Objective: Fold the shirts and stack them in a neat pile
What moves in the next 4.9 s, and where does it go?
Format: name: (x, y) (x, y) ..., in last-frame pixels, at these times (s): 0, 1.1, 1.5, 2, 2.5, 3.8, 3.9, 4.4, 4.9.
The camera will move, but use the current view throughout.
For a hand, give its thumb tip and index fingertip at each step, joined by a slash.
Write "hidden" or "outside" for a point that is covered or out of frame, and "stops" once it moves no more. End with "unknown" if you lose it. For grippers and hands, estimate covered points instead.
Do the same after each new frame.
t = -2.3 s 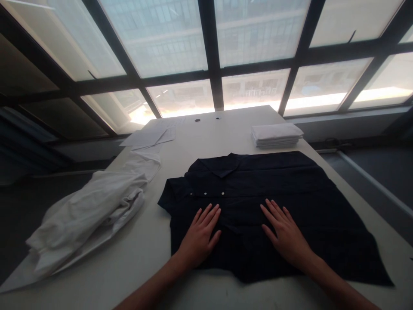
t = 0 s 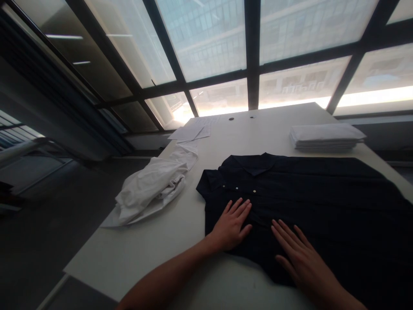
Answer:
navy polo shirt: (298, 214) (298, 214) (299, 215) (300, 215) (299, 214) (294, 216) (292, 215) (286, 212) (288, 212)

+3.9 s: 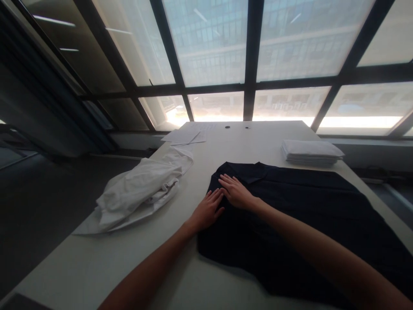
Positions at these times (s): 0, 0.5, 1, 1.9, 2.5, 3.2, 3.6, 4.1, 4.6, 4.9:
left hand: (224, 208)/(226, 192) (225, 215)/(228, 197) (219, 213)/(225, 202) (217, 197)/(217, 184) stops
right hand: (221, 189)/(217, 180) (214, 182)/(209, 179) (213, 182)/(208, 177) (215, 180)/(214, 171) (217, 177)/(215, 171) (217, 180)/(211, 173) (216, 178)/(216, 170) (221, 172)/(227, 163) (223, 171)/(226, 162) (217, 183)/(210, 178)

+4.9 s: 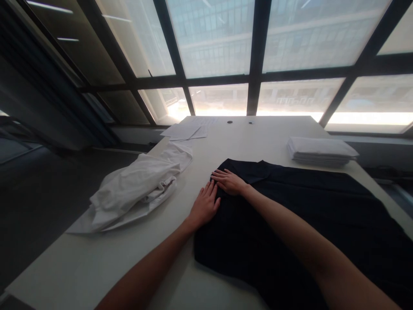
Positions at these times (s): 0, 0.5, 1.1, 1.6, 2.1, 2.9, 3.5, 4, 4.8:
navy polo shirt: (287, 223) (287, 224) (289, 224) (295, 229) (295, 229) (299, 233) (300, 222) (297, 209) (297, 208)
left hand: (219, 198)/(218, 185) (222, 202)/(220, 186) (221, 201)/(220, 186) (217, 195)/(221, 186) (209, 241)/(217, 220) (201, 244)/(212, 245) (212, 217)/(217, 215) (215, 201)/(217, 198) (227, 200)/(228, 188)
right hand: (217, 183)/(210, 177) (217, 183)/(211, 174) (224, 190)/(218, 180) (291, 229)/(279, 210) (378, 309)/(365, 273) unknown

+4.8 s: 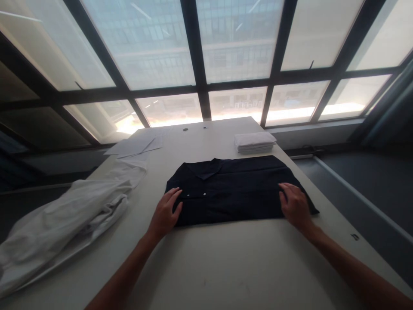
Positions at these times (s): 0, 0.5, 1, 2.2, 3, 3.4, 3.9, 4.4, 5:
navy polo shirt: (237, 190) (233, 191) (236, 191) (240, 200) (240, 200) (239, 204) (239, 205) (239, 204) (243, 212)
left hand: (182, 202)/(183, 191) (224, 209)/(228, 195) (226, 210)/(229, 195) (176, 227)/(182, 210) (187, 210)/(184, 195) (184, 177)/(181, 170) (191, 176)/(190, 171) (185, 174)/(185, 173) (178, 205)/(184, 205)
right hand: (281, 193)/(278, 185) (234, 209)/(234, 193) (280, 199)/(282, 186) (289, 210)/(288, 194) (293, 217)/(294, 199) (281, 175)/(280, 166) (270, 167)/(270, 163) (279, 165)/(280, 164) (300, 192)/(292, 189)

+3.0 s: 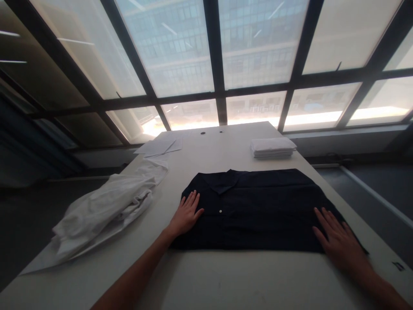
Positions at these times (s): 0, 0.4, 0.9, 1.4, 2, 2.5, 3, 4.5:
navy polo shirt: (257, 208) (255, 209) (255, 211) (255, 210) (259, 218) (259, 218) (253, 216) (258, 218)
left hand: (203, 210)/(201, 195) (201, 178)/(198, 171) (208, 177)/(207, 173) (203, 175)/(203, 174) (195, 204)/(201, 205) (236, 195)/(239, 187) (243, 198)/(244, 186) (219, 204)/(219, 192)
right hand: (316, 231)/(317, 211) (303, 184)/(301, 174) (289, 174)/(289, 170) (300, 173)/(301, 172) (324, 204)/(314, 200) (272, 186)/(267, 176) (253, 194)/(255, 182) (297, 185)/(299, 178)

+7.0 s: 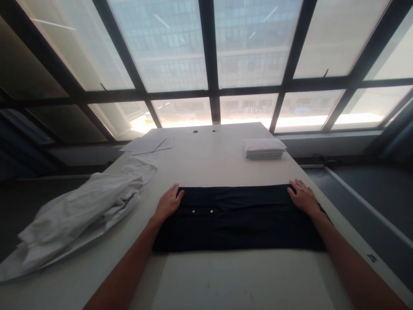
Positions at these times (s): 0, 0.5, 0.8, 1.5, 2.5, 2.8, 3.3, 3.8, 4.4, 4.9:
navy polo shirt: (240, 217) (241, 218) (242, 219) (258, 217) (267, 216) (267, 217) (267, 217) (267, 217) (268, 217) (264, 217)
left hand: (182, 191)/(179, 185) (174, 206)/(166, 213) (175, 209)/(165, 213) (216, 198)/(212, 206) (226, 212)/(231, 202) (217, 210)/(223, 203) (233, 237)/(238, 213) (234, 240)/(238, 214) (218, 206)/(225, 201) (233, 224)/(240, 209)
right hand: (289, 187)/(290, 181) (290, 188)/(291, 182) (290, 188)/(291, 182) (289, 188)/(290, 182) (243, 205)/(244, 214) (231, 214)/(232, 216) (231, 198)/(226, 196) (211, 197)/(206, 189) (216, 191)/(211, 181) (253, 180)/(250, 172)

